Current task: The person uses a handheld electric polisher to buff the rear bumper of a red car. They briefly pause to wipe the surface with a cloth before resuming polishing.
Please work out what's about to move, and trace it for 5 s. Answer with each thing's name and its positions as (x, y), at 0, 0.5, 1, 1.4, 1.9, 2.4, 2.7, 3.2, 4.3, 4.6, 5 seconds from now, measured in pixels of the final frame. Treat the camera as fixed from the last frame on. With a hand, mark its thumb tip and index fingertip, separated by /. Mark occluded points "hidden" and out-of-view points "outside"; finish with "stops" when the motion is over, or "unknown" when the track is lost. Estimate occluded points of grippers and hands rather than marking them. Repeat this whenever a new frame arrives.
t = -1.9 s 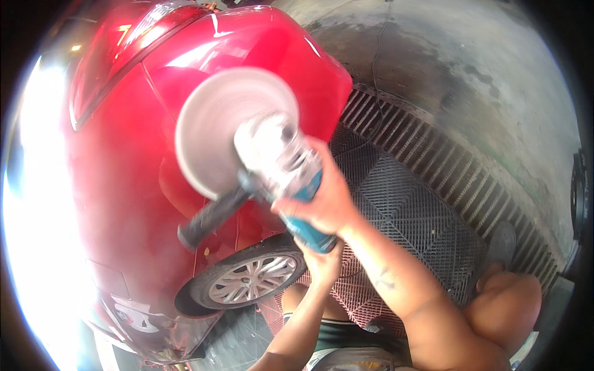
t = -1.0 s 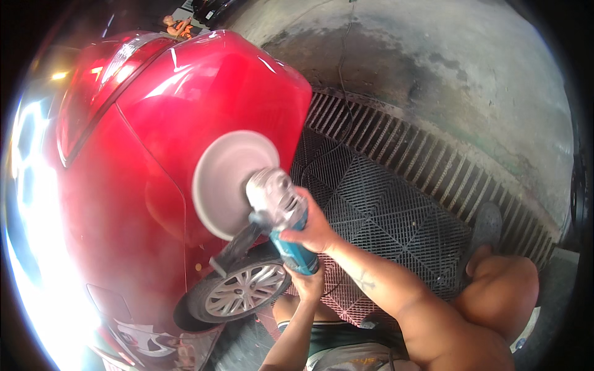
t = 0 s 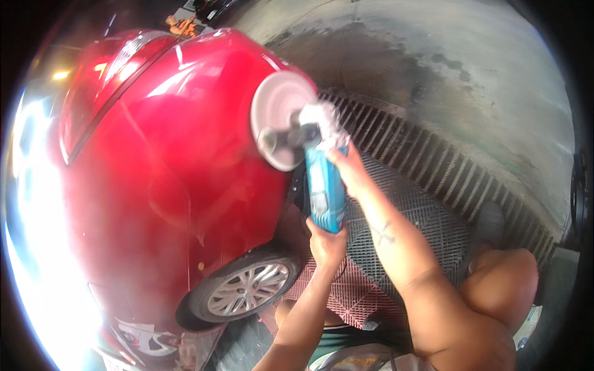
teal electric polisher with round pad: (316, 141) (281, 217) (300, 169) (294, 184) (281, 210) (268, 172) (214, 257) (264, 117) (215, 154) (158, 208) (168, 193)
left hand: (343, 225)/(313, 221) (289, 291)/(263, 281) (313, 254)/(285, 244) (302, 266)/(275, 255) (291, 285)/(262, 273) (290, 261)/(256, 251) (276, 302)/(254, 289) (303, 222)/(272, 215) (290, 241)/(263, 233) (272, 265)/(255, 256) (275, 259)/(255, 252)
right hand: (322, 151)/(326, 135) (282, 241)/(293, 217) (303, 184)/(314, 167) (294, 204)/(308, 183) (279, 237)/(295, 208) (256, 203)/(284, 168) (219, 296)/(237, 240) (254, 134)/(284, 110) (200, 197)/(235, 135) (166, 257)/(183, 177) (178, 247)/(188, 170)

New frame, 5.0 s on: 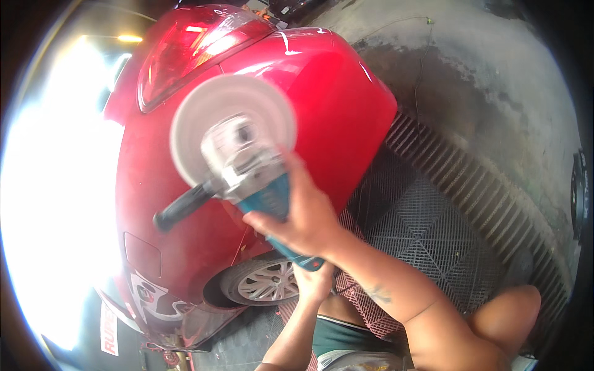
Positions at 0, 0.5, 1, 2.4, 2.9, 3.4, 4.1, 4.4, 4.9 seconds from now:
teal electric polisher with round pad: (245, 165) (290, 128) (182, 198) (356, 139) (373, 83) (391, 116) (404, 131) (403, 122) (366, 82)
left hand: (326, 253)/(308, 243) (347, 236)/(311, 222) (301, 262)/(287, 253) (373, 248)/(327, 233) (428, 202)/(390, 197) (444, 218)/(403, 218) (468, 225)/(427, 227) (465, 220)/(431, 211) (439, 205)/(399, 204)
right hand: (249, 216)/(279, 147) (283, 170)/(317, 118) (199, 246)/(208, 171) (369, 163)/(379, 134) (395, 88)/(388, 80) (413, 116)/(407, 113) (431, 132)/(420, 125) (426, 125)/(419, 121) (406, 81)/(389, 77)

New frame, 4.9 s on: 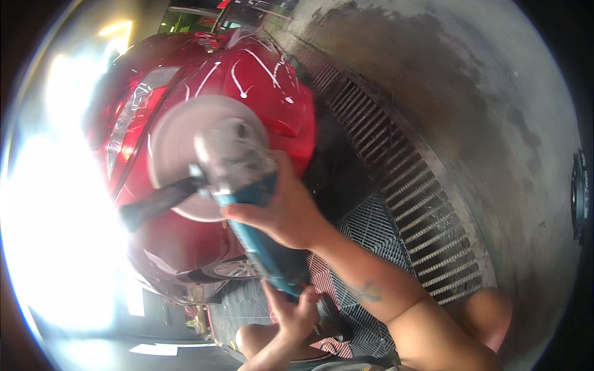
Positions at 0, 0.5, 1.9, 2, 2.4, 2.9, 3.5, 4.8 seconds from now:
teal electric polisher with round pad: (232, 172) (264, 203) (309, 182) (321, 169) (336, 126) (318, 182) (267, 200) (290, 201)
left hand: (310, 288)/(276, 274) (306, 299)/(270, 284) (361, 292)/(327, 274) (374, 278)/(339, 260) (400, 218)/(365, 206) (366, 292)/(333, 270) (297, 301)/(272, 278) (312, 288)/(281, 267)
right hand: (230, 216)/(260, 157) (260, 244)/(285, 192) (310, 202)/(327, 178) (323, 180)/(336, 163) (339, 118)/(333, 124) (320, 202)/(334, 181) (260, 240)/(291, 193) (287, 237)/(314, 195)

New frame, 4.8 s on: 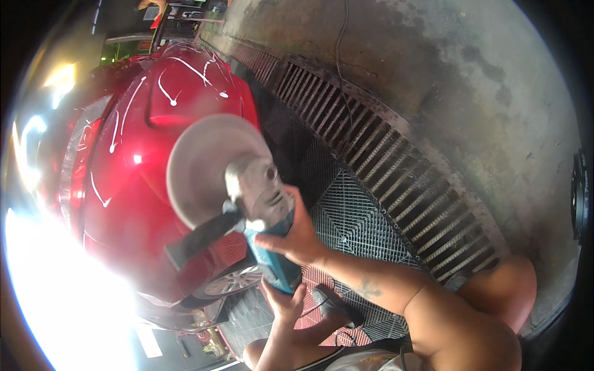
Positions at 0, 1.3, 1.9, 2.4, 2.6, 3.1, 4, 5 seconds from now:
teal electric polisher with round pad: (252, 200) (310, 140) (307, 137) (310, 143) (311, 182) (299, 121) (265, 199) (210, 231)
left hand: (304, 285)/(266, 271) (362, 224)/(318, 215) (360, 218)/(319, 207) (367, 222)/(323, 213) (354, 262)/(314, 247) (359, 194)/(319, 186) (333, 282)/(301, 267) (309, 297)/(292, 292)
right hand: (256, 240)/(273, 187) (331, 138)/(301, 152) (325, 137)/(300, 148) (327, 140)/(302, 157) (331, 185)/(302, 193) (318, 113)/(296, 136) (271, 236)/(286, 195) (226, 273)/(246, 201)

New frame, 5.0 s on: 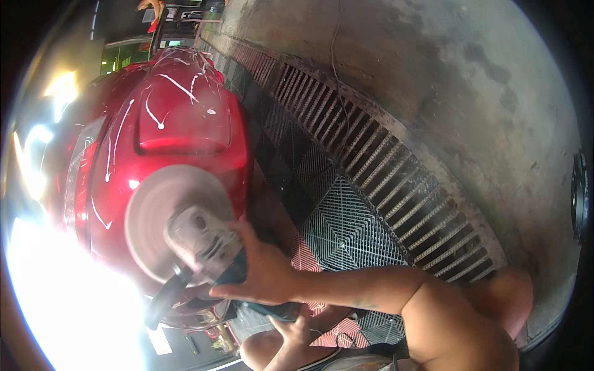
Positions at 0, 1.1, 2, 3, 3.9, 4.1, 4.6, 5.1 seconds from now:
teal electric polisher with round pad: (204, 247) (214, 226) (193, 204) (169, 208) (176, 184) (205, 174) (231, 209) (161, 223)
left hand: (302, 305)/(287, 299) (282, 308)/(253, 290) (296, 297)/(259, 277) (287, 304)/(259, 270) (285, 294)/(261, 256) (304, 278)/(273, 241) (284, 291)/(274, 243) (166, 216)/(190, 177)
right hand: (217, 289)/(234, 220) (214, 276)/(237, 212) (183, 266)/(188, 197) (181, 282)/(168, 228) (188, 276)/(183, 207) (220, 290)/(218, 206) (261, 285)/(240, 225) (207, 215)/(194, 154)

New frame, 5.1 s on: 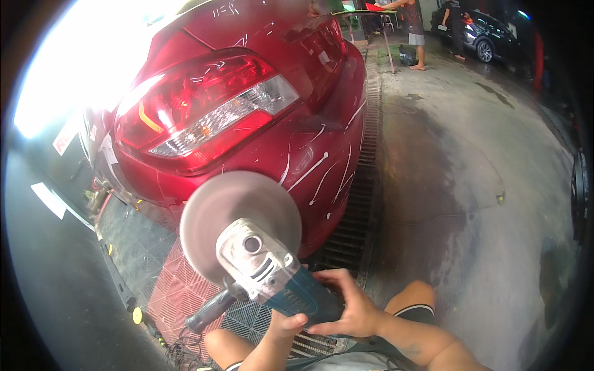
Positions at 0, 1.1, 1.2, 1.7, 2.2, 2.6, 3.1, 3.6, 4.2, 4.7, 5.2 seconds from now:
teal electric polisher with round pad: (258, 262) (294, 235) (330, 207) (328, 221) (306, 235) (334, 218) (250, 265) (285, 272) (351, 181) (340, 147) (265, 212)
left hand: (304, 318)/(303, 265) (352, 278)/(339, 248) (370, 253)/(355, 232) (363, 268)/(352, 247) (347, 284)/(334, 254) (359, 269)/(347, 245) (281, 321)/(281, 284) (297, 321)/(299, 297) (390, 207)/(389, 200) (397, 146)/(387, 142) (339, 243)/(333, 218)
right hand: (314, 329)/(324, 272) (350, 313)/(353, 279) (358, 294)/(361, 269) (345, 302)/(348, 278) (329, 306)/(334, 280) (342, 301)/(337, 294) (271, 317)/(283, 297) (281, 320)/(294, 306) (428, 251)/(407, 251) (451, 170)/(433, 178) (401, 257)/(386, 232)

